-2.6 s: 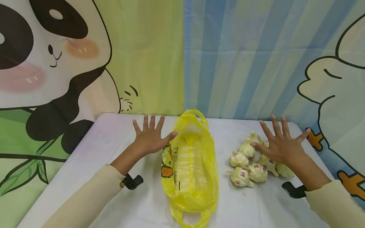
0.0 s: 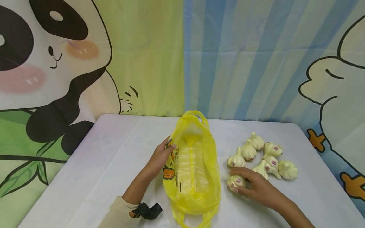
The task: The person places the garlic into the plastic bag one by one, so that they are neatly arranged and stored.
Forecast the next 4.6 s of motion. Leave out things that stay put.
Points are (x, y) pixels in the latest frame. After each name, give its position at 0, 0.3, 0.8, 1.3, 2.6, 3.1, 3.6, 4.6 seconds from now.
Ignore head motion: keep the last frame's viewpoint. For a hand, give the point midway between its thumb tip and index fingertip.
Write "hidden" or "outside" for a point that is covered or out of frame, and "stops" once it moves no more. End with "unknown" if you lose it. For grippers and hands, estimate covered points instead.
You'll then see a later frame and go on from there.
garlic bulb: (236, 183) (236, 183) (236, 182) (238, 178) (243, 146) (236, 139) (224, 134) (194, 137)
right hand: (231, 182) (230, 183) (230, 182) (233, 177) (241, 146) (234, 139) (221, 134) (190, 136)

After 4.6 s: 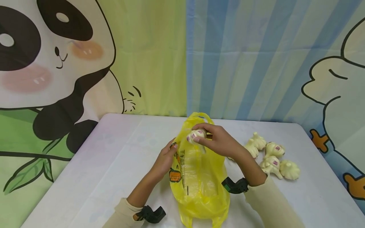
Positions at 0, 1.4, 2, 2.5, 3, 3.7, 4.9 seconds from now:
garlic bulb: (196, 136) (195, 148) (195, 157) stops
right hand: (192, 135) (190, 148) (190, 155) (190, 155) (193, 149) (214, 136) (228, 136)

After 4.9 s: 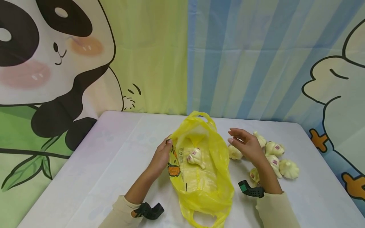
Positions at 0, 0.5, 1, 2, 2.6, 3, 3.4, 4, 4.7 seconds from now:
garlic bulb: (235, 153) (235, 153) (233, 156) (233, 146) (234, 140) (234, 136) (232, 135) (221, 136) (206, 140)
right hand: (229, 135) (225, 141) (224, 151) (227, 139) (230, 132) (231, 129) (229, 127) (217, 127) (201, 134)

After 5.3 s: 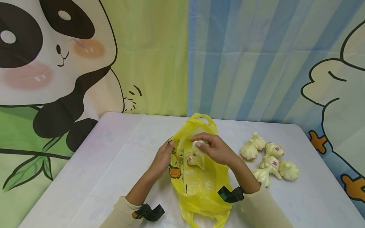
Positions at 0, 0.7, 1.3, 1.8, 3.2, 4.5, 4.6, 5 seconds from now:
garlic bulb: (199, 147) (199, 150) (200, 149) (202, 148) (201, 158) stops
right hand: (192, 143) (191, 146) (193, 144) (195, 142) (193, 156) (198, 154) (200, 155) (207, 160)

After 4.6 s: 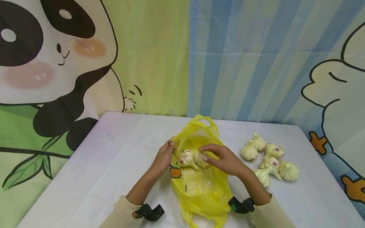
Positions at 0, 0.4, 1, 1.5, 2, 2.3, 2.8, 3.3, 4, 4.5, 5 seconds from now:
garlic bulb: (262, 177) (262, 177) (262, 177) (262, 177) (262, 177) (262, 177) (262, 177) (262, 177) (255, 176) stops
right hand: (200, 155) (207, 160) (224, 163) (238, 170) (254, 170) (261, 168) (266, 164) (264, 165) (252, 169) (250, 175) (250, 175)

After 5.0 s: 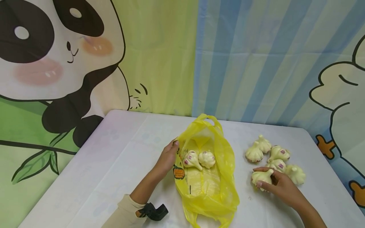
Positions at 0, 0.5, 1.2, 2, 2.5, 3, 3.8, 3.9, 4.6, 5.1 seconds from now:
garlic bulb: (261, 179) (261, 176) (255, 168) (241, 159) (235, 157) (231, 155) (222, 151) (219, 151) (203, 152) (200, 151)
right hand: (255, 177) (255, 174) (249, 166) (235, 158) (230, 155) (225, 154) (215, 150) (213, 150) (195, 153) (191, 152)

